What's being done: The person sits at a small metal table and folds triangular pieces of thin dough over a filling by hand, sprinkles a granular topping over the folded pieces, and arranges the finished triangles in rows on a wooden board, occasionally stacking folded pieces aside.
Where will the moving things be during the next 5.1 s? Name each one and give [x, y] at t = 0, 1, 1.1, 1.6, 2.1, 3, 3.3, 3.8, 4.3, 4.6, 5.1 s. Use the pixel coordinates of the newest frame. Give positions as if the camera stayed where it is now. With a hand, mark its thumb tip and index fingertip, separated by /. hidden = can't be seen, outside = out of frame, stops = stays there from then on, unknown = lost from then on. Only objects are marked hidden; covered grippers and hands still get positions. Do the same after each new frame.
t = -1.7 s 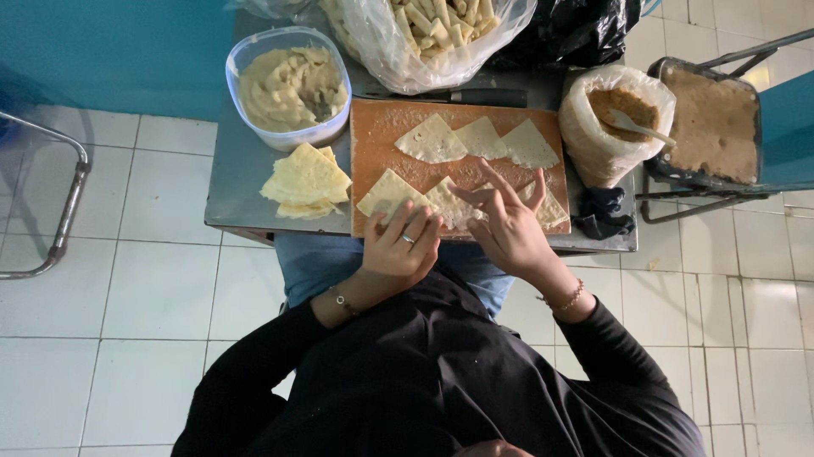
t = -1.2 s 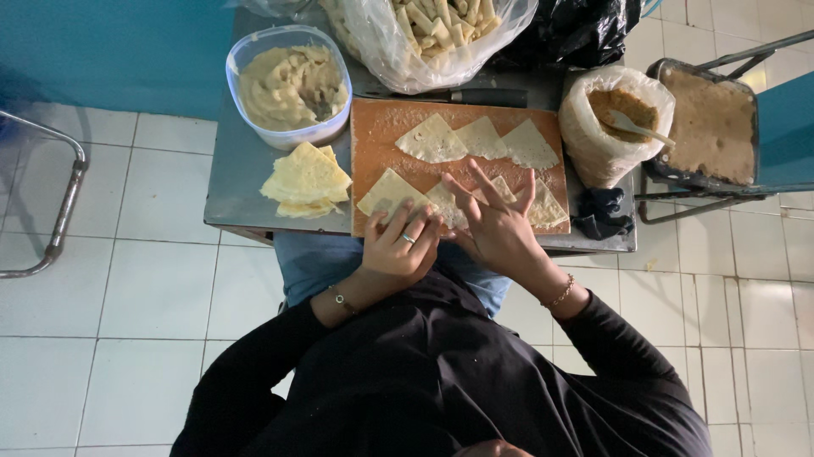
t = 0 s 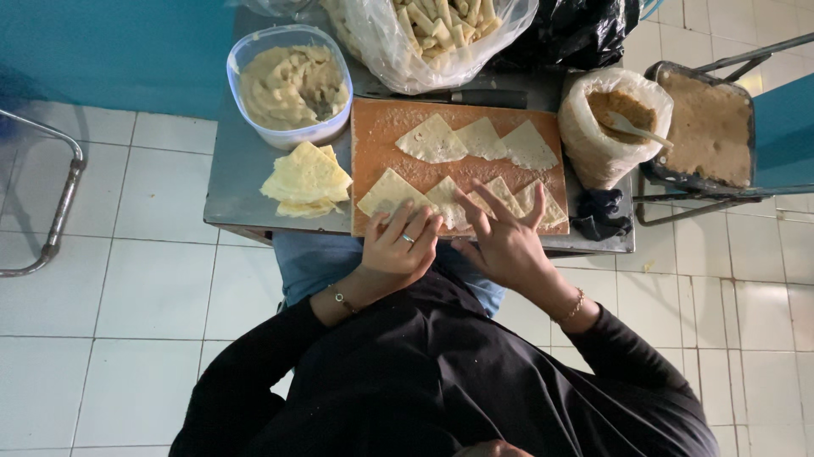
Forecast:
left hand: [431, 238]/[437, 215] [432, 240]/[438, 215] [436, 241]/[440, 214] [284, 120]/[246, 84] [257, 114]/[256, 76] [256, 122]/[216, 56] [259, 121]/[217, 60] [261, 120]/[212, 60] [261, 92]/[241, 58] [266, 110]/[242, 78] [392, 232]/[401, 211]
right hand: [453, 243]/[460, 192] [466, 249]/[471, 218] [471, 239]/[476, 219] [439, 182]/[436, 162] [413, 161]/[414, 141] [302, 131]/[289, 68] [295, 125]/[288, 65] [303, 95]/[307, 51] [453, 146]/[433, 138] [465, 165]/[466, 138] [416, 210]/[401, 175]

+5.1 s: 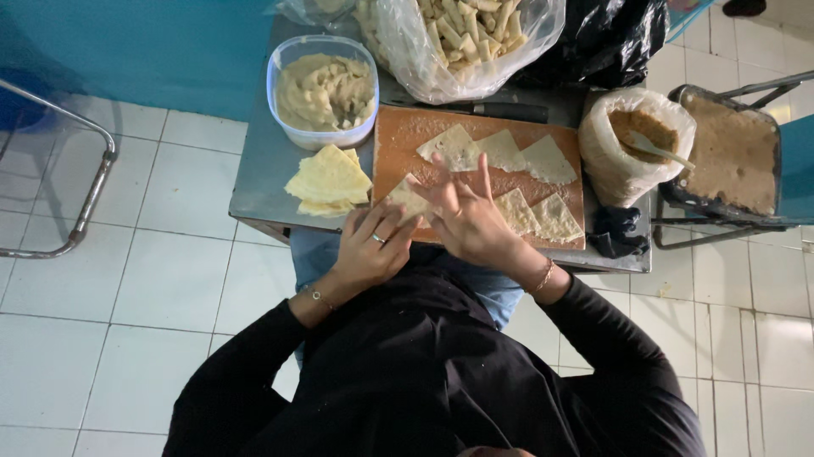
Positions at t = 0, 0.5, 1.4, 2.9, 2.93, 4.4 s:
right hand: [430, 218]/[418, 182] [426, 223]/[427, 199] [412, 235]/[426, 195] [381, 167]/[377, 129] [385, 169]/[379, 128] [408, 149]/[396, 130]

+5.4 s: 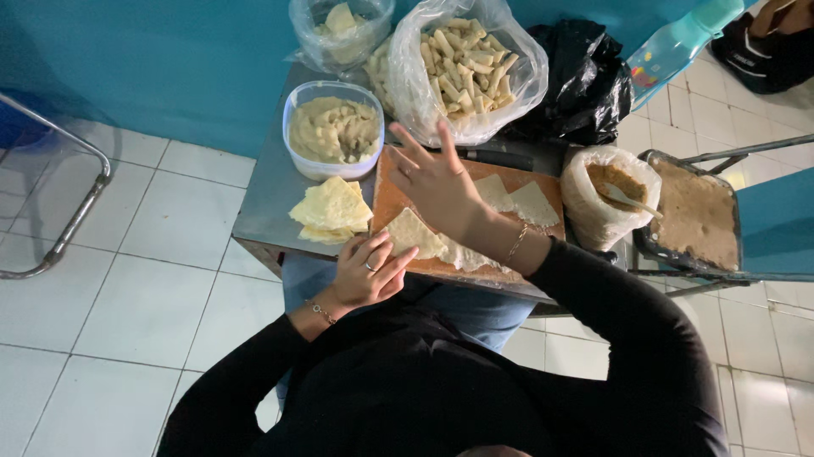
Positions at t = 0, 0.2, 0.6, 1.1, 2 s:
dark cloth rag: [603, 256] [603, 256] [603, 256] [603, 256] [591, 272]
left hand: [401, 267]/[415, 248] [398, 269]/[412, 249] [392, 269]/[406, 251] [390, 268]/[406, 251] [354, 285]/[357, 253]
right hand: [414, 191]/[389, 164] [385, 177]/[367, 136] [384, 184]/[382, 138] [461, 256]/[475, 216] [583, 280]/[597, 278]

